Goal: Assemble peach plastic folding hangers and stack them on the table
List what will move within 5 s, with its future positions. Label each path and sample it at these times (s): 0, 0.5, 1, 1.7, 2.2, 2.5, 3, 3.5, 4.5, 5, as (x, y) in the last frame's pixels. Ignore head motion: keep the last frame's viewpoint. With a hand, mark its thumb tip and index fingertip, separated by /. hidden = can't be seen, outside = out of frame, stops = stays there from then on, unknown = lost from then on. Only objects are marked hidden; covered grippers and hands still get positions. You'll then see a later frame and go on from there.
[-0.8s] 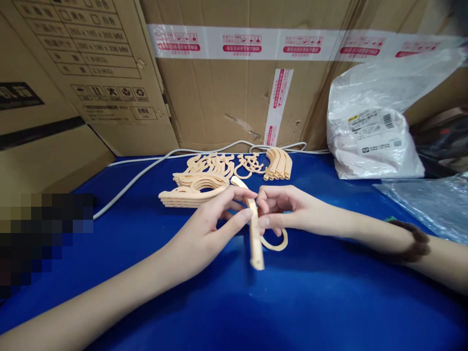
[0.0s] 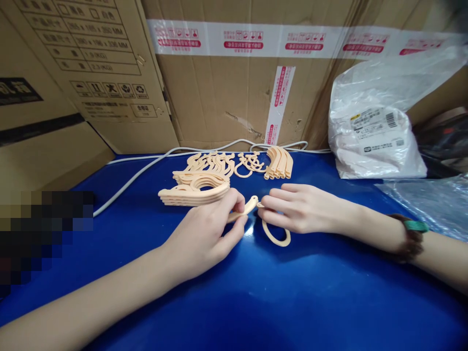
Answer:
peach plastic hanger hook: (271, 235) (275, 181) (274, 185) (275, 178) (270, 183) (270, 184) (269, 189) (270, 190) stops
peach curved hanger arm: (237, 214) (235, 219) (237, 218) (237, 215) (239, 218) (242, 218) (245, 221) (246, 222) (248, 221) (252, 221)
left hand: (243, 218)/(241, 219) (248, 220)/(234, 232) (248, 219)/(237, 231) (246, 216)/(243, 217) (250, 220)/(250, 219) (249, 221)/(248, 222) (249, 225)/(251, 225) (251, 223)/(248, 224) (253, 228)/(249, 223) (257, 229)/(249, 224)
right hand: (269, 216)/(266, 216) (258, 194)/(261, 201) (265, 198)/(271, 205) (263, 187)/(270, 197) (264, 195)/(266, 182) (263, 197)/(263, 183) (264, 203)/(264, 189) (263, 204)/(270, 192) (261, 202)/(272, 192) (265, 203)/(276, 192)

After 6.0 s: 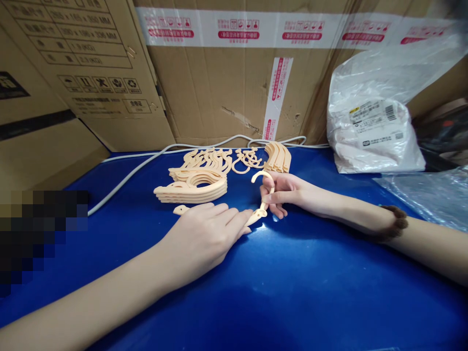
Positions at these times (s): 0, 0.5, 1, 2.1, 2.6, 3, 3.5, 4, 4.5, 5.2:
peach plastic hanger hook: (269, 188) (269, 190) (269, 188) (263, 196) (263, 196) (262, 195) (258, 192) (255, 189) (253, 191) (250, 193)
peach curved hanger arm: (249, 219) (249, 220) (245, 217) (228, 254) (228, 255) (228, 254) (223, 251) stops
peach curved hanger arm: hidden hidden (287, 156) (287, 156) (287, 156) (298, 147) (301, 157) (286, 185) (297, 188) (289, 183)
left hand: (251, 230)/(249, 221) (249, 229)/(249, 220) (244, 223)/(251, 211) (270, 228)/(258, 232) (271, 230)/(259, 234) (269, 227)/(261, 232) (259, 221)/(261, 223) (259, 219)/(256, 221) stops
right hand: (263, 203)/(273, 189) (261, 203)/(272, 191) (259, 204)/(273, 193) (282, 155)/(294, 154) (281, 159)/(293, 153) (292, 144)/(290, 144) (305, 165)/(297, 140) (295, 198)/(277, 176) (299, 196)/(289, 178) (291, 187)/(294, 204)

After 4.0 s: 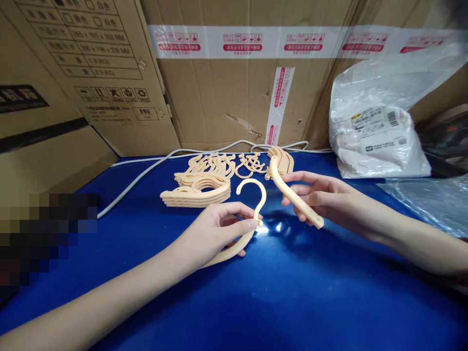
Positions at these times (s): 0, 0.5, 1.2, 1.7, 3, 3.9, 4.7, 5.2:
peach plastic hanger hook: (260, 195) (258, 196) (254, 198) (259, 197) (262, 202) (261, 200) (269, 209) (265, 204)
peach curved hanger arm: (290, 193) (300, 196) (293, 191) (290, 225) (279, 231) (278, 236) stops
left hand: (264, 225)/(261, 226) (265, 226)/(260, 226) (265, 225)/(259, 227) (265, 224)/(261, 225) (266, 223)/(266, 227) (265, 224)/(262, 231) (266, 233)/(265, 238) (266, 232)/(260, 236)
right hand: (299, 204)/(280, 182) (303, 202)/(292, 184) (295, 194)/(298, 210) (290, 234)/(285, 234) (279, 233)/(273, 225) (280, 244)/(274, 238) (280, 243)/(272, 236) (281, 247)/(267, 236)

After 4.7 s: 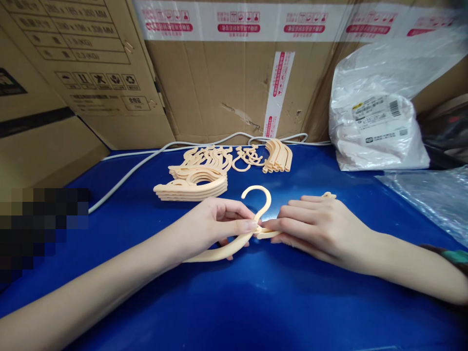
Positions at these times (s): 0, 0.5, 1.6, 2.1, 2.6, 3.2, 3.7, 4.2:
peach plastic hanger hook: (265, 201) (260, 196) (257, 195) (257, 198) (270, 200) (276, 202) stops
peach curved hanger arm: (219, 253) (221, 252) (224, 250) (224, 250) (236, 237) (240, 233) stops
peach curved hanger arm: (275, 233) (274, 232) (269, 231) (268, 230) (278, 236) (287, 220) (286, 218) (284, 216)
left hand: (261, 225)/(260, 230) (261, 225)/(255, 229) (260, 217)/(257, 230) (261, 219)/(258, 233) (259, 240)/(244, 247) (255, 239)/(241, 243) stops
right hand: (276, 235)/(268, 229) (277, 239)/(263, 229) (274, 242)/(267, 239) (273, 240)/(264, 237) (275, 240)/(274, 239) (274, 236)/(284, 217) (273, 231)/(284, 211) (272, 237)/(280, 206)

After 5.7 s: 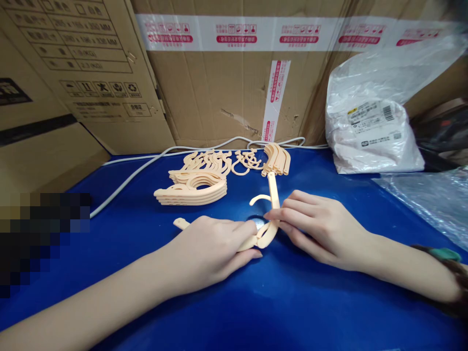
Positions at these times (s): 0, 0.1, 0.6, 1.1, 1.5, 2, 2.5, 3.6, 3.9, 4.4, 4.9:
peach plastic hanger hook: (268, 202) (268, 197) (274, 192) (272, 200) (273, 203) (274, 204) (274, 201) (290, 191) (291, 193) (290, 191) (285, 191)
peach curved hanger arm: (242, 246) (245, 247) (267, 240) (278, 224) (278, 224) (279, 224) (273, 223) (278, 220) (280, 218) (287, 220) (284, 216)
peach curved hanger arm: (275, 203) (276, 197) (277, 183) (272, 190) (271, 195) (272, 196) (277, 195) (291, 186) (292, 189) (294, 185) (290, 185)
small peach hanger end clip: hidden hidden hidden hidden hidden hidden hidden (226, 124) (234, 149) (254, 205) (248, 241)
left hand: (257, 251)/(244, 249) (256, 254)/(247, 248) (256, 249)/(249, 245) (247, 228)/(250, 223) (247, 227)/(251, 222) (244, 220)/(255, 217) (228, 152)/(226, 154) (237, 104)/(228, 117) (249, 140)/(255, 135) (252, 219)/(255, 209) (266, 239)/(240, 241)
right hand: (283, 228)/(269, 225) (287, 218)/(273, 217) (292, 202)/(284, 204) (290, 197)/(278, 201) (288, 197)/(278, 204) (287, 196)/(279, 203) (274, 234)/(267, 224) (279, 226)/(275, 225) (279, 223)/(275, 221) (284, 226)/(285, 230) (282, 223)/(275, 221)

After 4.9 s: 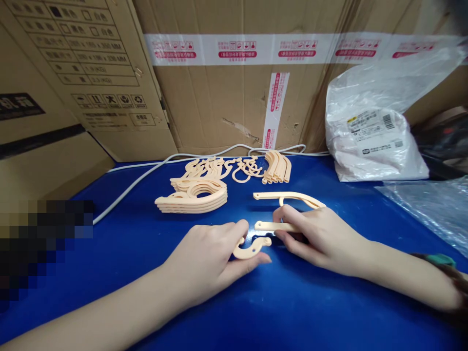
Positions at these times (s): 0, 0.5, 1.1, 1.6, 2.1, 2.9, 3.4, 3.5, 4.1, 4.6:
peach plastic hanger hook: (285, 201) (284, 202) (285, 201) (283, 203) (280, 208) (278, 210) stops
peach curved hanger arm: (284, 227) (279, 231) (275, 233) (275, 238) (276, 239) (276, 245) stops
peach curved hanger arm: (290, 195) (289, 194) (291, 191) (289, 193) (285, 198) (283, 201) (286, 201) (286, 200) (284, 202) (283, 203)
small peach hanger end clip: (247, 253) (242, 231) (250, 231) (249, 239) (249, 242) (251, 247) (245, 250) stops
left hand: (265, 251)/(240, 252) (251, 232)/(240, 244) (249, 234)/(244, 249) (261, 246)/(239, 249) (257, 245)/(237, 248) (255, 250)/(238, 254) (252, 251)/(236, 258) stops
right hand: (282, 234)/(275, 232) (277, 238)/(270, 238) (278, 240)/(267, 232) (277, 243)/(268, 236) (277, 246)/(273, 244) (277, 250)/(267, 246) (277, 252)/(271, 250) stops

